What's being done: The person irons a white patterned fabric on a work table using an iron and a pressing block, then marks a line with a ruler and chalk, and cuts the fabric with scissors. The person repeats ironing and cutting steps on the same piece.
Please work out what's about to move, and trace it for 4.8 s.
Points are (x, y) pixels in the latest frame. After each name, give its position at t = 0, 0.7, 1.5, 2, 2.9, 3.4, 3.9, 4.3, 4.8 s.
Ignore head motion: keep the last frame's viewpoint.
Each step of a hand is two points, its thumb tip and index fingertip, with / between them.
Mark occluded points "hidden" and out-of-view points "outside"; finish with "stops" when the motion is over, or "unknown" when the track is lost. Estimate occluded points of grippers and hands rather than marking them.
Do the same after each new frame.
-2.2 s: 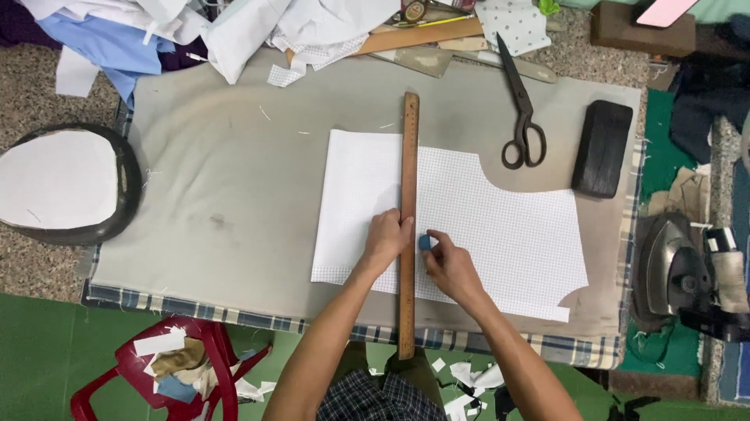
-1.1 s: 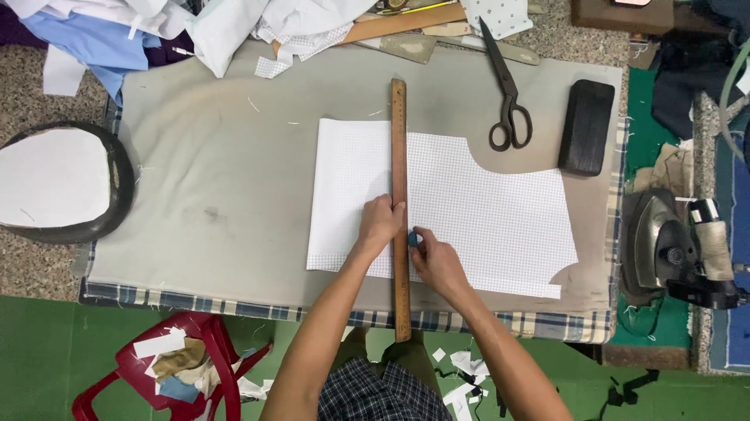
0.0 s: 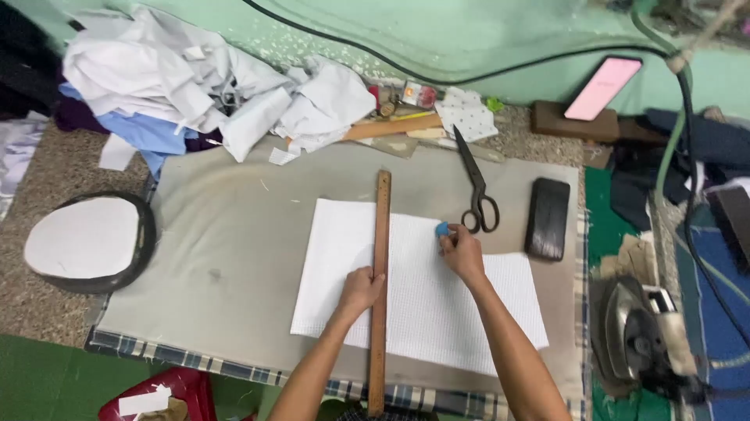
long wooden ruler: (380, 287) (322, 266) (239, 272) stops
large black scissors: (477, 185) (481, 190) outside outside (385, 403) (379, 396) (379, 391) (381, 388) (381, 385)
left hand: (380, 278)/(375, 287) (312, 259)/(316, 259) outside unknown
right hand: (442, 240)/(448, 230) (483, 225)/(496, 199) outside outside outside outside outside stops

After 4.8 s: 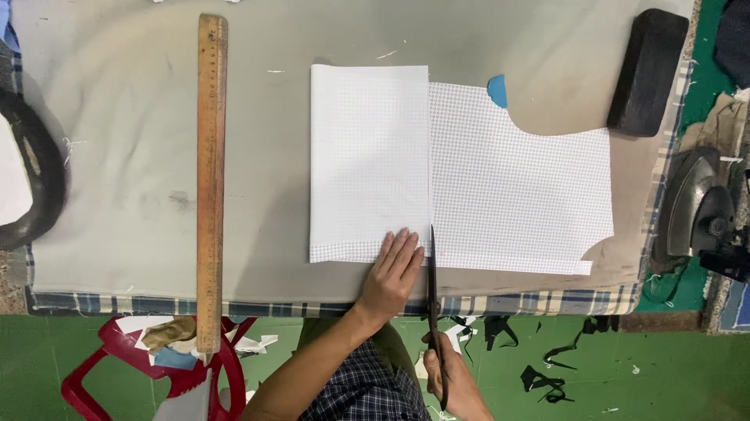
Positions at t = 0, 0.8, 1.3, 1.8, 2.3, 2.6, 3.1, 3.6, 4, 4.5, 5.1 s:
large black scissors: (432, 306) (434, 308) (437, 294) (434, 284) (432, 285) (435, 276) (432, 257) (435, 248) (433, 233) (434, 234) (432, 207)
right hand: (426, 350)/(418, 345) (424, 349)/(423, 352) (435, 338)/(423, 330) (428, 331)/(420, 323) (424, 328)/(418, 327) (429, 323)/(421, 307) (421, 302)/(417, 300) (429, 295)/(425, 274) (421, 275)/(422, 261) (424, 276)/(419, 270) (420, 249)/(417, 246)

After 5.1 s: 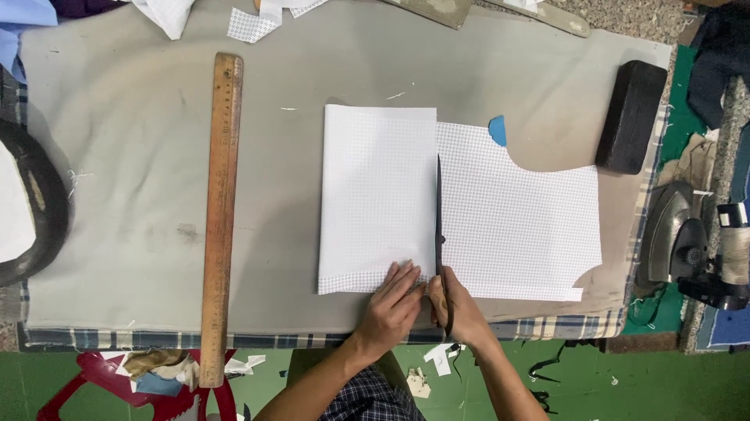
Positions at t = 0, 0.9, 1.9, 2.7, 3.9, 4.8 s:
large black scissors: (439, 240) (440, 223) (439, 207) (440, 194) (587, 271) (475, 364)
left hand: (420, 296)/(426, 284) (419, 294)/(425, 285) (418, 292)/(423, 286) (419, 292)/(422, 285) (562, 343)/(552, 295) (423, 307)/(416, 263)
right hand: (431, 282)/(423, 275) (430, 264)/(428, 276) (428, 242)/(432, 262) (428, 231)/(431, 252) (575, 316)/(560, 297) (466, 402)/(454, 383)

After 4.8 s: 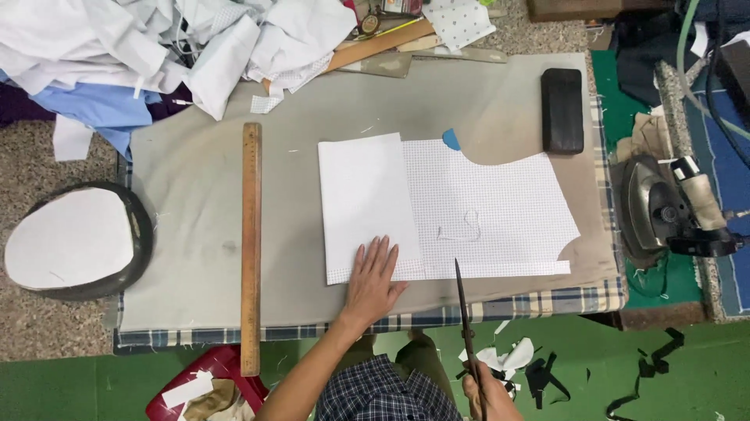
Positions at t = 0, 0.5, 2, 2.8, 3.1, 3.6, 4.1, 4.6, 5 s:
long wooden ruler: (251, 246) (251, 246) (251, 240) (251, 100) stops
large black scissors: (468, 332) (497, 255) (475, 88) stops
white checked fabric panel: (441, 210) (441, 210) (441, 210) (441, 210) (441, 210) (436, 214) (414, 211) (394, 212) (379, 219)
thin white fabric trimming: (462, 235) (462, 235) (462, 235) (462, 235) (462, 235) (488, 344) hidden hidden hidden
left hand: (409, 282)/(397, 245) (404, 282)/(391, 248) (292, 274)/(263, 266) (383, 236)/(381, 237) (404, 284)/(403, 273) (389, 271)/(398, 268) (248, 253)/(246, 253) (238, 277)/(239, 286) (237, 278)/(207, 268)
right hand: (464, 367)/(461, 363) (495, 293)/(487, 288) (508, 220)/(519, 193) (509, 329)/(528, 313) (493, 280)/(496, 264) (500, 344)/(499, 327) (490, 296)/(506, 268) (495, 282)/(510, 251) (485, 291)/(502, 259)

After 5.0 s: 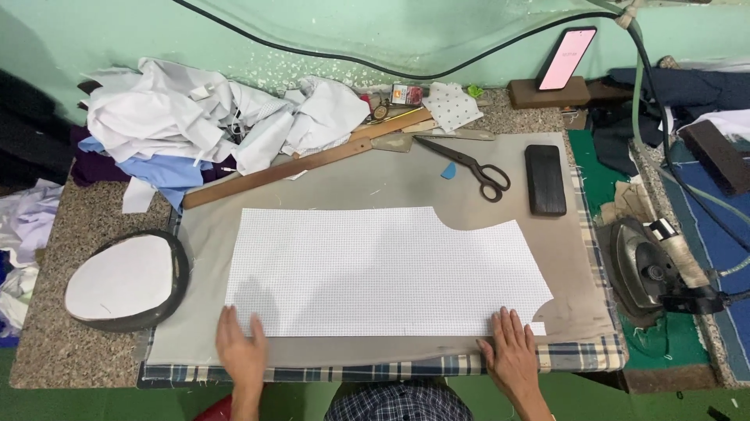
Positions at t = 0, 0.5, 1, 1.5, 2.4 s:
metal steam iron: (645, 267) (645, 267) (651, 260) (625, 251) (253, 243)
left hand: (255, 318)/(231, 307) (293, 313)/(264, 294) (568, 308)/(537, 275) (455, 284)/(424, 261) (245, 280)/(220, 269)
right hand: (481, 344)/(495, 313) (613, 294)/(637, 277) (672, 282)/(689, 253) (621, 248)/(637, 242) (216, 237)/(241, 225)

